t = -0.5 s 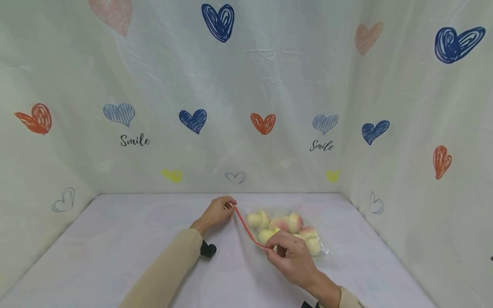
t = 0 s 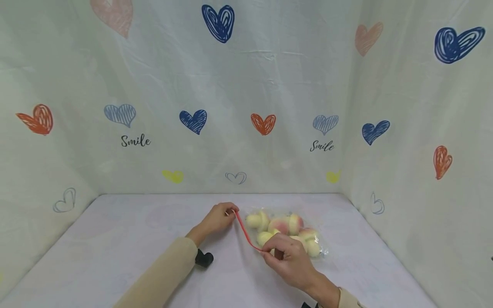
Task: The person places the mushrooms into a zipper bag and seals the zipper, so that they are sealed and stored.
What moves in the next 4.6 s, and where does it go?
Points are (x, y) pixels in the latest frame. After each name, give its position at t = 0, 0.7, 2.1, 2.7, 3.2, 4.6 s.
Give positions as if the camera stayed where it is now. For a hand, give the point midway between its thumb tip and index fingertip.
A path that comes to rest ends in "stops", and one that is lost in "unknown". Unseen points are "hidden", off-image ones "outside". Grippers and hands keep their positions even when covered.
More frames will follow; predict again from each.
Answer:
left hand: (233, 215) (239, 225) (239, 233) (241, 236) (241, 239) (227, 235)
right hand: (261, 256) (258, 261) (294, 223) (304, 223) (307, 228) (293, 232)

